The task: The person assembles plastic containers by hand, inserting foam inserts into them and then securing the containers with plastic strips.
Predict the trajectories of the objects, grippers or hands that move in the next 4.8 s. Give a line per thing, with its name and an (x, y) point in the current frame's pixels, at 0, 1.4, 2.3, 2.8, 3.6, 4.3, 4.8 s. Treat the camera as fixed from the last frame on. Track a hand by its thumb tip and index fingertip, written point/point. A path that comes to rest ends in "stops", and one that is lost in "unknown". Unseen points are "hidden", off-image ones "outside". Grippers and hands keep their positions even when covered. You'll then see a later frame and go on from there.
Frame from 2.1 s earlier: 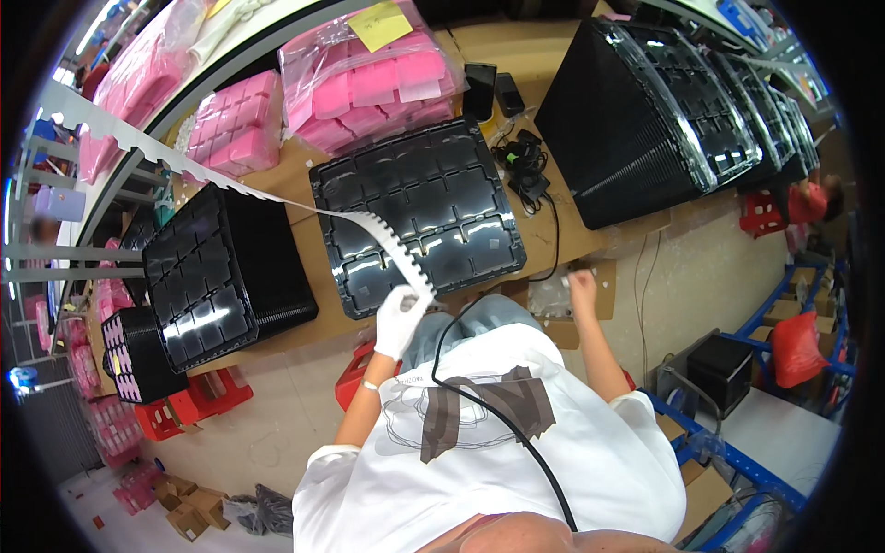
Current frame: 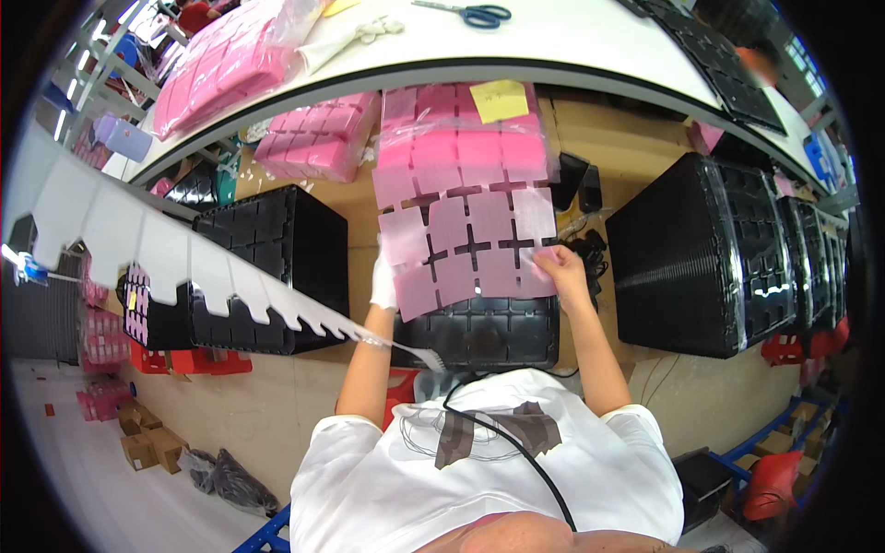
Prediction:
pink foam insert sheet: (467, 242) (467, 286) stops
left hand: (389, 244)/(410, 238) (395, 322)/(369, 297) (427, 249)/(409, 221) (419, 253)/(407, 229) (410, 371)/(409, 350) (411, 323)/(410, 309) (438, 278)/(425, 264)
right hand: (534, 259)/(537, 255) (513, 294)/(522, 277) (451, 254)/(457, 226) (530, 247)/(533, 224) (534, 370)/(534, 349) (516, 305)/(515, 291) (511, 261)/(514, 242)

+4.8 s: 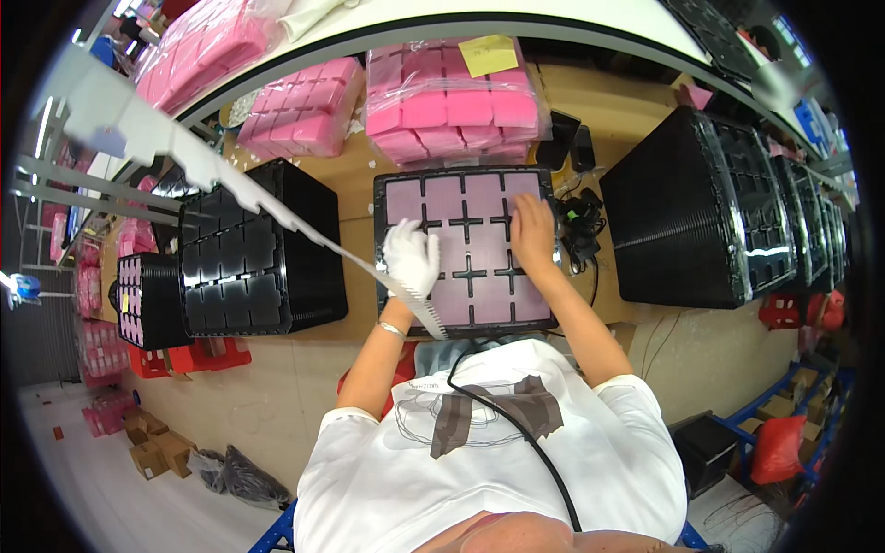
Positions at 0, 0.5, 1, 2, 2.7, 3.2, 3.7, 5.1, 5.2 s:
black plastic tray: (467, 249) (467, 249) (467, 249) (467, 249) (467, 249) (467, 249) (467, 248) (227, 267) (229, 264)
left hand: (436, 241)/(422, 228) (407, 152)/(404, 144) (450, 92)/(437, 73) (459, 144)/(451, 113) (461, 128)/(455, 101) (460, 154)/(455, 125) (388, 297)/(373, 285) (280, 296)/(269, 292) (287, 288)/(274, 283)
right hand: (510, 220)/(511, 201) (491, 144)/(493, 136) (451, 77)/(450, 71) (461, 93)/(459, 74) (412, 80)/(410, 65) (495, 84)/(495, 74) (549, 279)/(563, 260) (578, 282)/(575, 265) (576, 282)/(572, 266)

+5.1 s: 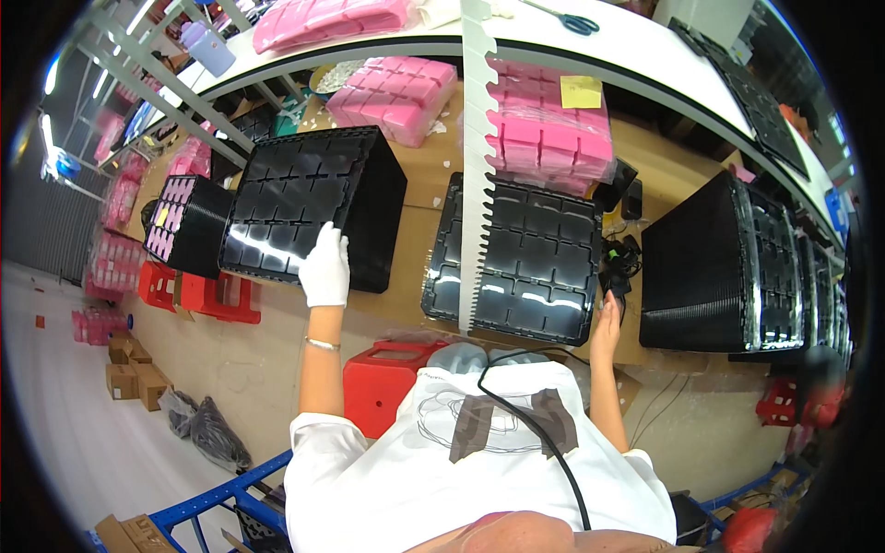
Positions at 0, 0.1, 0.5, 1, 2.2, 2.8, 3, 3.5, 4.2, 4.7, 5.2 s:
long white adhesive tab strip: (477, 152) (477, 152) (477, 152) (412, 188) (454, 195) (447, 193) (446, 195) (458, 192) (432, 170) (422, 160) (414, 158)
left hand: (344, 240)/(336, 233) (352, 237)/(341, 229) (383, 239)/(366, 225) (440, 284)/(442, 286) (429, 296)/(430, 299) (428, 295)/(430, 298) (428, 295)/(429, 298) (427, 295)/(427, 294) (431, 271)/(428, 266) stops
right hand: (609, 307)/(609, 295) (608, 307)/(606, 295) (586, 290)/(586, 278) (465, 321)/(469, 318) (451, 294)/(455, 290) (449, 297)/(454, 293) (449, 295)/(454, 290) (453, 296)/(456, 296) (471, 223)/(474, 220) (468, 191)/(472, 188) (469, 196)/(474, 193)

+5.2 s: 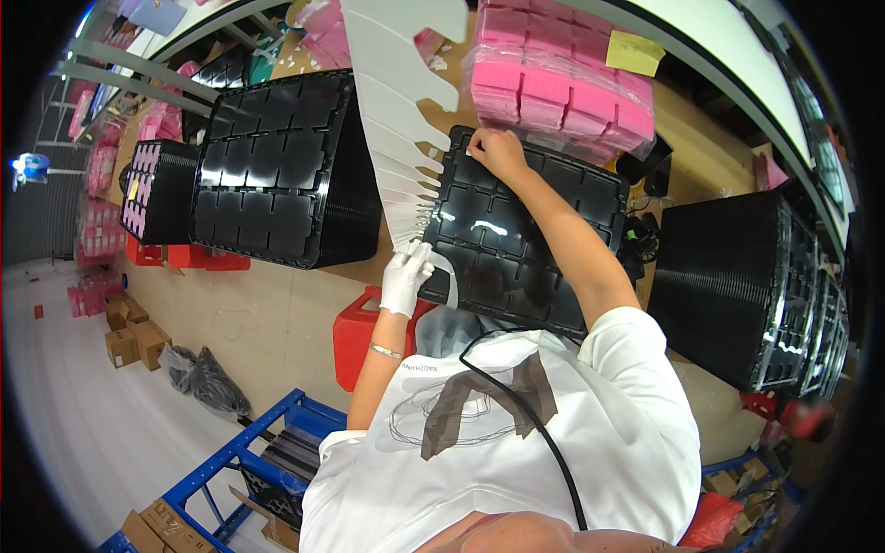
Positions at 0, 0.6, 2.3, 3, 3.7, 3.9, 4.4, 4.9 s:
long white adhesive tab strip: (398, 131) (423, 146) (312, 166) (410, 154) (374, 161) (397, 152) (391, 154) (387, 162)
left hand: (425, 248)/(424, 244) (460, 259)/(456, 247) (493, 263)/(492, 260) (515, 285)/(516, 278) (510, 300)/(506, 296) (505, 298)/(501, 295) (495, 295)/(494, 289) (493, 299)/(492, 295)
right hand: (471, 153)/(477, 150) (477, 258)/(474, 255) (602, 190)/(607, 190) (524, 293)/(525, 290) (575, 309)/(580, 308) stops

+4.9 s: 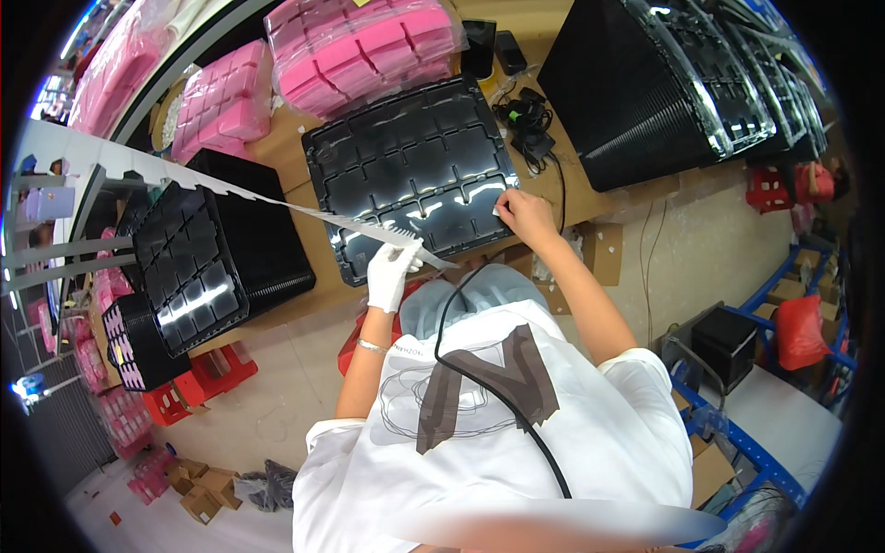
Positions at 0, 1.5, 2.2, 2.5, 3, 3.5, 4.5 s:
long white adhesive tab strip: (256, 196) (200, 365) stops
pink foam insert sheet: hidden hidden hidden (346, 39) (360, 58) (393, 115) (413, 88)
left hand: (415, 248)/(415, 246) (391, 322)/(377, 315) (381, 99)/(377, 95) (390, 53)/(374, 30) (373, 43)/(359, 36) (369, 113)/(351, 96) (422, 149)/(458, 146)
right hand: (500, 210)/(505, 207) (390, 51)/(385, 40) (378, 40)/(378, 37) (366, 26)/(362, 13) (396, 59)/(389, 48) (466, 111)/(467, 100) (492, 105)/(478, 98)

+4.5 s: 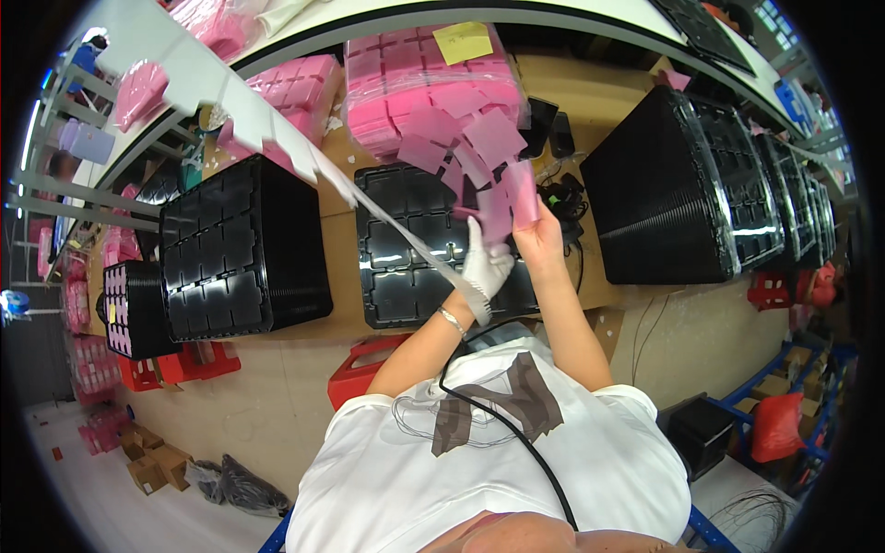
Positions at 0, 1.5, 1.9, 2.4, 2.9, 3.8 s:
pink foam insert sheet: (473, 159) (448, 236) stops
left hand: (468, 219)/(501, 223) (391, 302)/(377, 306) (397, 228)/(380, 205) (399, 205)/(380, 181) (401, 326)/(395, 299) (371, 298)/(357, 294)
right hand: (539, 194)/(529, 185) (520, 268)/(531, 254) (502, 213)/(508, 190) (498, 191)/(508, 169) (524, 312)/(519, 289) (538, 279)/(550, 262)

